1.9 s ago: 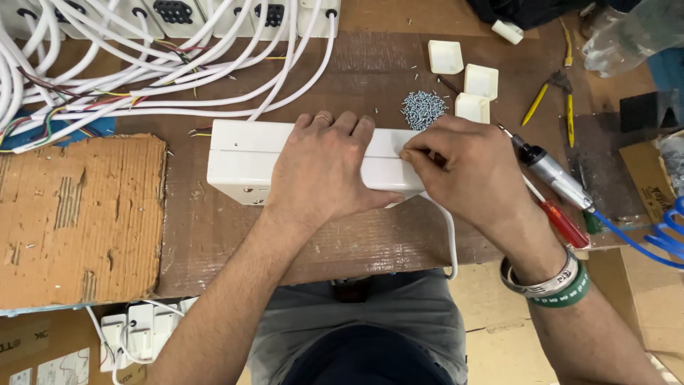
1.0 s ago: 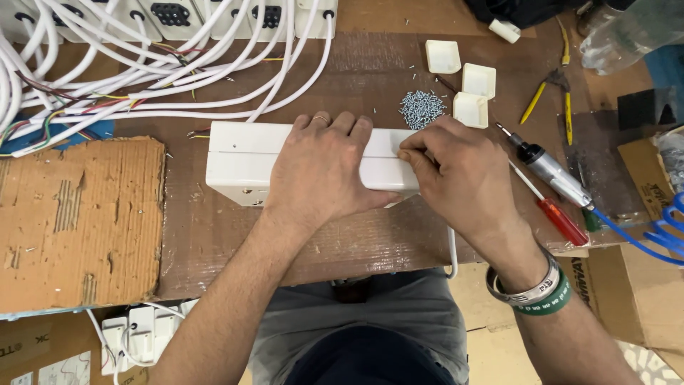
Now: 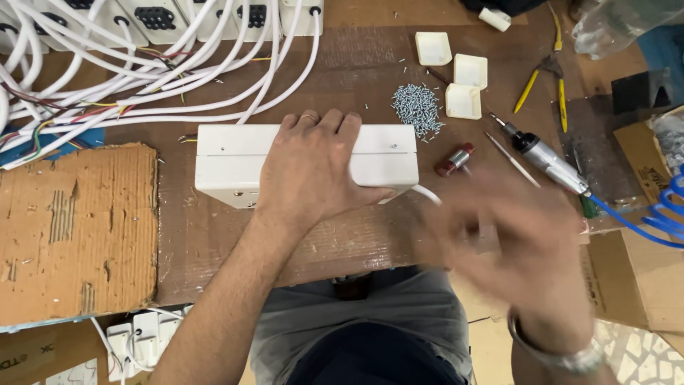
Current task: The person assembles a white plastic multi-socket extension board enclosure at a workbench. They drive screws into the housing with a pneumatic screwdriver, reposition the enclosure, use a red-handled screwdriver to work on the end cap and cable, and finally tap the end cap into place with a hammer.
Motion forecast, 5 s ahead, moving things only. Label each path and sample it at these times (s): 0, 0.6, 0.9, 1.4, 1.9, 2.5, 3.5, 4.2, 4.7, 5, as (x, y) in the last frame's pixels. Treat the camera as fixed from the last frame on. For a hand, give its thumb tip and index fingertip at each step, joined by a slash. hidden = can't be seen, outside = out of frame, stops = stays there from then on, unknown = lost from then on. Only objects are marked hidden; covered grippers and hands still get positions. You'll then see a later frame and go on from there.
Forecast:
silver pneumatic screwdriver: (547, 160) (547, 160) (547, 160) (558, 158) (550, 158) (521, 212) (497, 191) (517, 197) (520, 195) (667, 171)
right hand: (424, 244)/(436, 220) (480, 200)/(494, 200) (549, 192)/(559, 188) (567, 181)/(601, 187) (543, 175)/(552, 151) (521, 235)/(509, 200) (486, 207)/(488, 195) (562, 186)/(543, 170) (559, 166)/(537, 168) outside

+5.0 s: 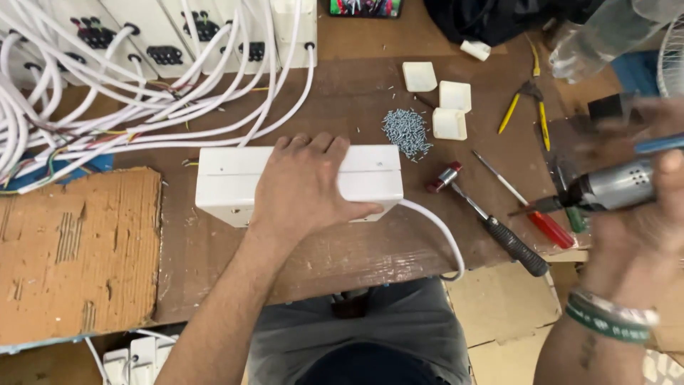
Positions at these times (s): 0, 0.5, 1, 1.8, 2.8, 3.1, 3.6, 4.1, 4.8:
silver pneumatic screwdriver: (615, 187) (545, 105) (470, 67) (443, 73) (449, 87) (456, 85) (449, 92) (449, 79) (587, 143)
left hand: (381, 211)/(337, 146) (383, 210)/(348, 136) (387, 207)/(348, 138) (392, 203)/(349, 150) (392, 204)/(352, 147) (393, 202)/(352, 145) (394, 200)/(351, 152) (394, 204)/(352, 152) (308, 218)/(269, 152)
right hand: (661, 162)/(646, 97) (564, 43)/(549, 51) (424, 41)/(426, 34) (396, 132)/(386, 100) (379, 147)/(378, 116) (385, 136)/(393, 105) (381, 150)/(392, 122) (382, 135)/(379, 95) (587, 113)/(571, 111)

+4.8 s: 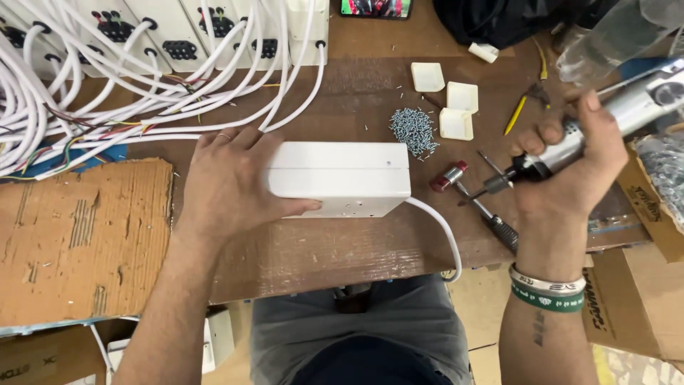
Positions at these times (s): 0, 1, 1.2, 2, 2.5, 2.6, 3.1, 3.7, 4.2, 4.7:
white rectangular enclosure with cable: (305, 178) (390, 184) (390, 184) (390, 184) (390, 184) (390, 184) (390, 184) (390, 184) (399, 187) (401, 182)
silver pneumatic screwdriver: (593, 130) (535, 119) (538, 113) (532, 120) (525, 118) (522, 121) (502, 134) (505, 119) (457, 81) (393, 57)
small silver screw: hidden hidden hidden (321, 106) (368, 187) (366, 187) (360, 201) (364, 188) (335, 174) (317, 171)
left hand: (315, 206)/(278, 141) (367, 103)/(375, 105) (360, 121)/(356, 125) (319, 112)/(324, 87) (355, 197)/(360, 186) (353, 199)/(357, 188) (349, 212)/(358, 212) (327, 216)/(292, 140) (365, 208)/(322, 148) (368, 204)/(321, 147)
right hand: (593, 101)/(578, 100) (526, 114)/(495, 102) (528, 108)/(497, 102) (540, 98)/(511, 97) (544, 89)/(510, 77) (539, 89)/(503, 81) (508, 113)/(473, 97) (535, 91)/(497, 73) (457, 51)/(430, 45) (364, 48)/(348, 40)

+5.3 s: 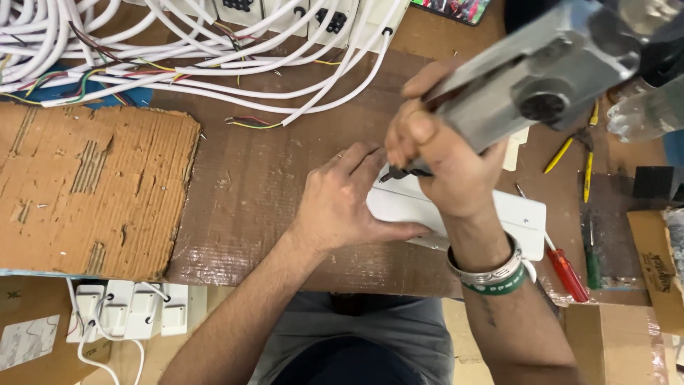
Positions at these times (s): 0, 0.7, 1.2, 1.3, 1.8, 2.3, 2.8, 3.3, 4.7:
white rectangular enclosure with cable: (454, 212) (455, 208) (455, 210) (455, 210) (454, 210) (455, 212) (451, 210) (439, 219) (441, 227)
silver pneumatic screwdriver: (513, 94) (508, 76) (527, 110) (534, 117) (527, 112) (502, 113) (478, 99) outside (573, 235)
small silver screw: (381, 181) (380, 178) (381, 179) (380, 180) (382, 179) (381, 178) (371, 182) (361, 185) (361, 185)
left hand: (422, 224)/(387, 149) (422, 222)/(389, 148) (424, 224)/(388, 153) (424, 225)/(385, 153) (424, 223)/(388, 151) (424, 220)/(389, 157) (415, 217)/(386, 149) (405, 215)/(381, 160) (404, 210)/(390, 175)
right hand: (408, 123)/(410, 88) (416, 116)/(418, 83) (429, 135)/(439, 101) (436, 141)/(453, 110) (432, 135)/(441, 102) (405, 137)/(427, 104) (399, 110)/(415, 83) outside (517, 277)/(547, 256)

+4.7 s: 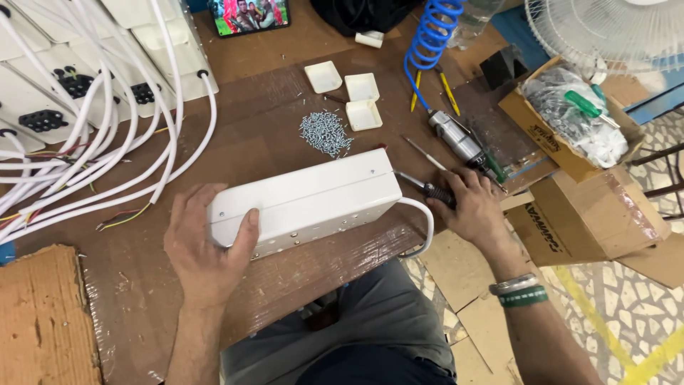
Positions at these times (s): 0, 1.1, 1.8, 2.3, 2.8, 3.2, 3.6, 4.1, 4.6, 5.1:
white rectangular enclosure with cable: (305, 205) (302, 221) (263, 243) (251, 213) (250, 208) (261, 212) (231, 221) stops
red-headed hammer with black grip: (430, 189) (418, 166) stops
red-handled screwdriver: (457, 180) (438, 183) stops
left hand: (256, 211)/(225, 190) (225, 239)/(198, 207) (220, 292)/(178, 248) (227, 252)/(161, 201) (298, 228)/(233, 182) (293, 237)/(237, 182) (242, 250)/(186, 182) (247, 249)/(190, 186) (244, 247)/(191, 187) (240, 249)/(189, 186)
right hand: (430, 202)/(444, 171) (398, 169)/(386, 188) (342, 247)/(354, 228) (323, 229)/(323, 157) (356, 159)/(325, 151) (343, 242)/(334, 198) (316, 252)/(313, 186) (330, 248)/(339, 197) (331, 251)/(336, 190) (331, 250)/(336, 190)

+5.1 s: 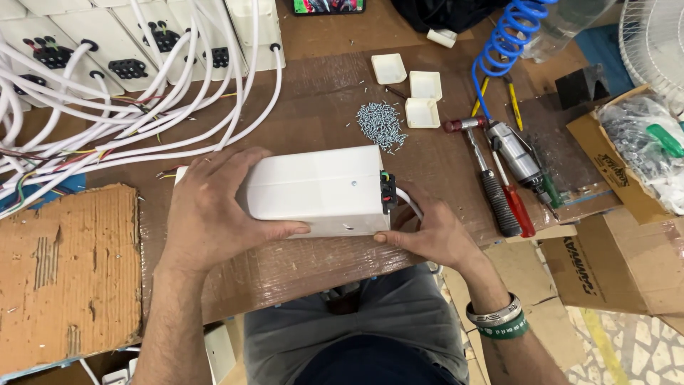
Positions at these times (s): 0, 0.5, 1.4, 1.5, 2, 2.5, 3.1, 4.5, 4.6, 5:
white rectangular enclosure with cable: (293, 195) (292, 196) (281, 194) (269, 192) (260, 194) (261, 198) (252, 195) stops
white square plastic end cap: (422, 113) (422, 113) (422, 113) (422, 113) (422, 113) (421, 117) (440, 211) (405, 232) stops
left hand: (297, 225)/(263, 155) (297, 223)/(262, 154) (296, 223)/(272, 154) (283, 216)/(268, 151) (287, 192)/(262, 155) (283, 189)/(257, 158) (429, 225)/(424, 214) (414, 223)/(413, 206) (413, 221)/(411, 210) (418, 213)/(409, 210)
right hand: (381, 243)/(393, 184) (378, 244)/(394, 185) (348, 239)/(363, 173) (336, 239)/(353, 178) (381, 221)/(369, 170) (425, 138)/(424, 130) (441, 231)/(448, 203) (399, 163)/(396, 160) (398, 162)/(400, 158) (417, 171)/(419, 170)

